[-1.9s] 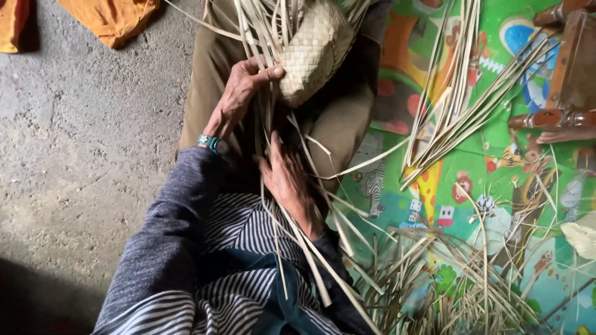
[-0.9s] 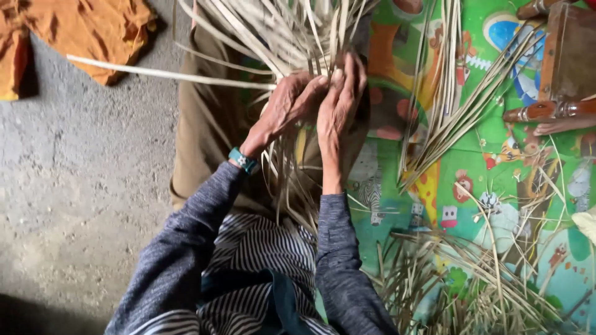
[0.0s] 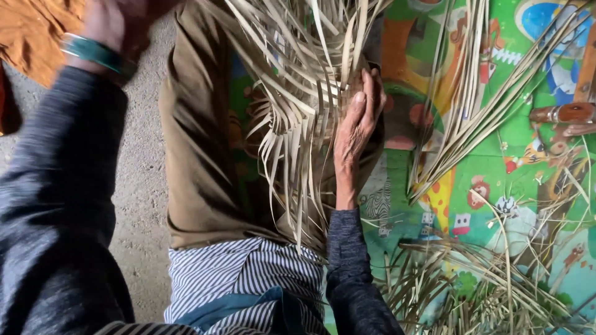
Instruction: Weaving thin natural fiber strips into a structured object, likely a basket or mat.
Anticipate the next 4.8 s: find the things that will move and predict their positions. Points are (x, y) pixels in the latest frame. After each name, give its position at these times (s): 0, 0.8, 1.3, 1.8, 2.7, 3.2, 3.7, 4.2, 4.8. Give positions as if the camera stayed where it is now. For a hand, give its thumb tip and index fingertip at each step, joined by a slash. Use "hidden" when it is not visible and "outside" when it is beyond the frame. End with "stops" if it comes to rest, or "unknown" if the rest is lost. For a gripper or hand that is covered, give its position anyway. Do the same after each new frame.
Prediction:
partly woven fiber basket: (321, 93) (324, 88) (320, 86) (318, 81) (325, 83) (310, 81) (313, 84) (310, 95) (312, 91)
left hand: outside/(112, 3) (323, 108)/(313, 113) (320, 113)/(314, 118) (319, 109)/(304, 108) (313, 97)/(306, 64) (287, 95)/(267, 62) (294, 104)/(286, 109) (286, 113)/(290, 115) (294, 115)/(291, 119)
right hand: (361, 95)/(363, 74) (351, 90)/(356, 68) (339, 95)/(342, 75) (311, 107)/(305, 87) (284, 121)/(279, 111) (306, 99)/(302, 90) (307, 102)/(302, 97) (316, 156)/(324, 158) (305, 121)/(305, 104)

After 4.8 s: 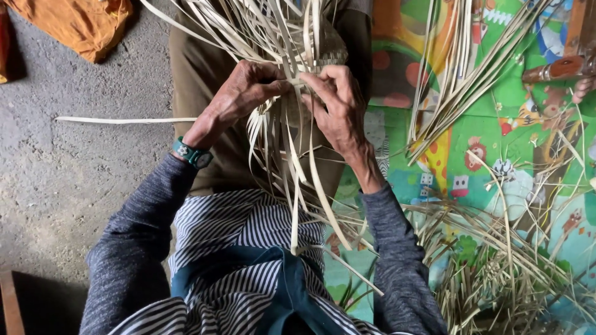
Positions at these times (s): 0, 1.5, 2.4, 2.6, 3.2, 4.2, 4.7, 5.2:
partly woven fiber basket: (307, 63) (303, 71) (287, 67) (290, 66) (292, 62) (290, 64) (288, 62) (290, 58)
right hand: (301, 95)/(301, 77) (294, 84)/(295, 75) (275, 48)/(267, 38) (283, 74)/(287, 68) (284, 74)/(279, 76) (273, 57)/(276, 63) (284, 75)/(282, 72) (284, 74)/(289, 76)

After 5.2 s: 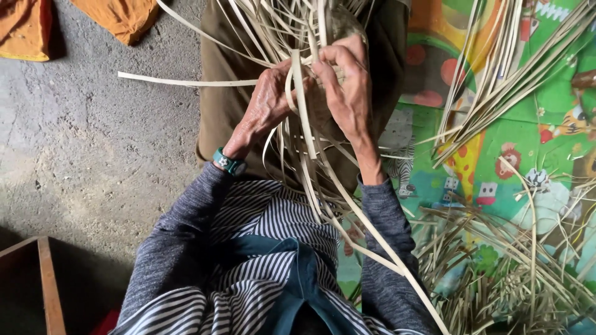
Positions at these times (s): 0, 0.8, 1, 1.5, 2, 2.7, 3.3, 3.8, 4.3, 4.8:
partly woven fiber basket: (324, 48) (333, 57) (334, 57) (336, 64) (340, 67) (319, 54) (324, 58) (332, 69) (323, 65) (329, 62)
left hand: (312, 84)/(313, 83) (314, 84)/(310, 92) (317, 81)/(309, 91) outside/(253, 10) (233, 19)/(245, 17) (314, 75)/(323, 80) (326, 73)/(307, 17) (321, 78)/(297, 26) (294, 75)/(287, 67) (305, 89)/(304, 98)
right hand: (316, 65)/(320, 68) (300, 117)/(305, 87) (282, 126)/(288, 108) (322, 122)/(317, 139) (323, 141)/(326, 120) (321, 88)/(312, 52) (320, 68)/(323, 67) (315, 17)/(327, 45) (326, 78)/(324, 72) (328, 118)/(324, 80)

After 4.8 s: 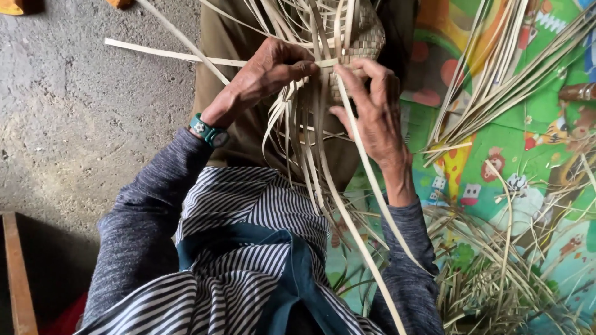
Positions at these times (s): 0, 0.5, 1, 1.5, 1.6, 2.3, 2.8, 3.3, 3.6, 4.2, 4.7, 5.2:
partly woven fiber basket: (343, 47) (340, 56) (331, 55) (334, 55) (333, 55) (334, 56) (336, 52) (335, 55) stops
left hand: (316, 72)/(313, 82) (316, 73)/(319, 83) (314, 71)/(313, 76) (313, 74)/(313, 72) (314, 75)/(316, 70) (315, 79)/(316, 77) (308, 70)/(312, 69) (322, 80)/(320, 86) (322, 74)/(321, 80) (322, 83)/(317, 81) (326, 81)/(318, 82) (324, 85)/(321, 90)
right hand: (332, 105)/(335, 65) outside (327, 72)/(338, 54) (321, 61)/(321, 57) (321, 62)/(326, 44) (322, 66)/(324, 62) (323, 76)/(321, 80) (316, 51)/(318, 48) (320, 62)/(324, 57) (318, 60)/(323, 58) (317, 50)/(340, 55) (322, 50)/(338, 63)

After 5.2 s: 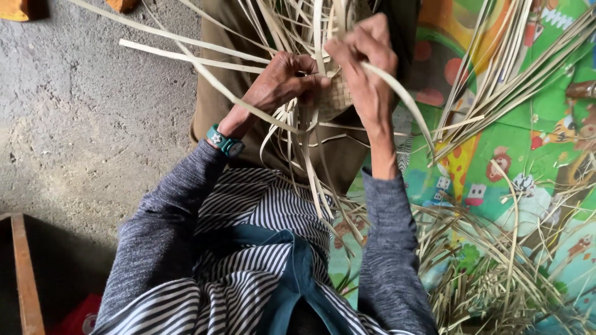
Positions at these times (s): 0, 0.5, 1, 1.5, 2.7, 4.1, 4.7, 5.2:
partly woven fiber basket: (337, 56) (342, 51) (342, 50) (333, 56) (335, 39) (330, 43) (319, 49) (316, 54)
left hand: (326, 84)/(324, 88) (324, 69)/(324, 79) (322, 75)/(316, 83) (323, 78)/(327, 77) (328, 60)/(321, 69) (325, 64)/(325, 52) (324, 70)/(309, 74) (321, 80)/(322, 69)
right hand: (325, 48)/(342, 61) (318, 115)/(324, 109) (328, 77)/(328, 74) (328, 34)/(329, 24) (289, 101)/(312, 84) (345, 123)/(374, 77) (344, 57)/(320, 23) (335, 63)/(336, 64)

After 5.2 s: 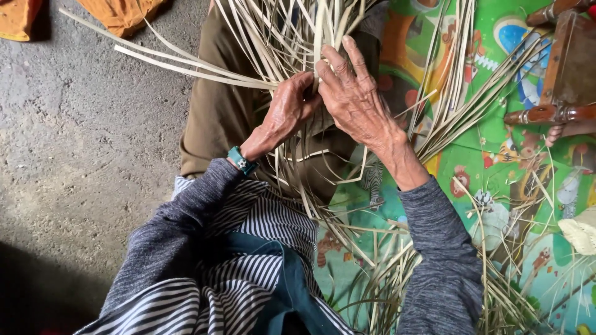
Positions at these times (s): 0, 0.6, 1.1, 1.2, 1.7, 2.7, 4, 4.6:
partly woven fiber basket: (315, 79) (320, 81) (328, 93) (333, 98) (348, 83) (343, 83) (343, 79) (367, 73)
left hand: (318, 99)/(319, 90) (325, 97)/(319, 99) (330, 110)/(320, 113) (335, 115)/(327, 117) (338, 99)/(333, 114) (332, 73)/(322, 90) (334, 97)/(323, 74) (334, 94)/(332, 77)
right hand: (330, 85)/(331, 86) (366, 12)/outside (388, 25)/(399, 0) (387, 33)/(402, 8) (330, 116)/(343, 122) (317, 139)/(317, 142) (333, 89)/(333, 97) (378, 72)/(369, 71)

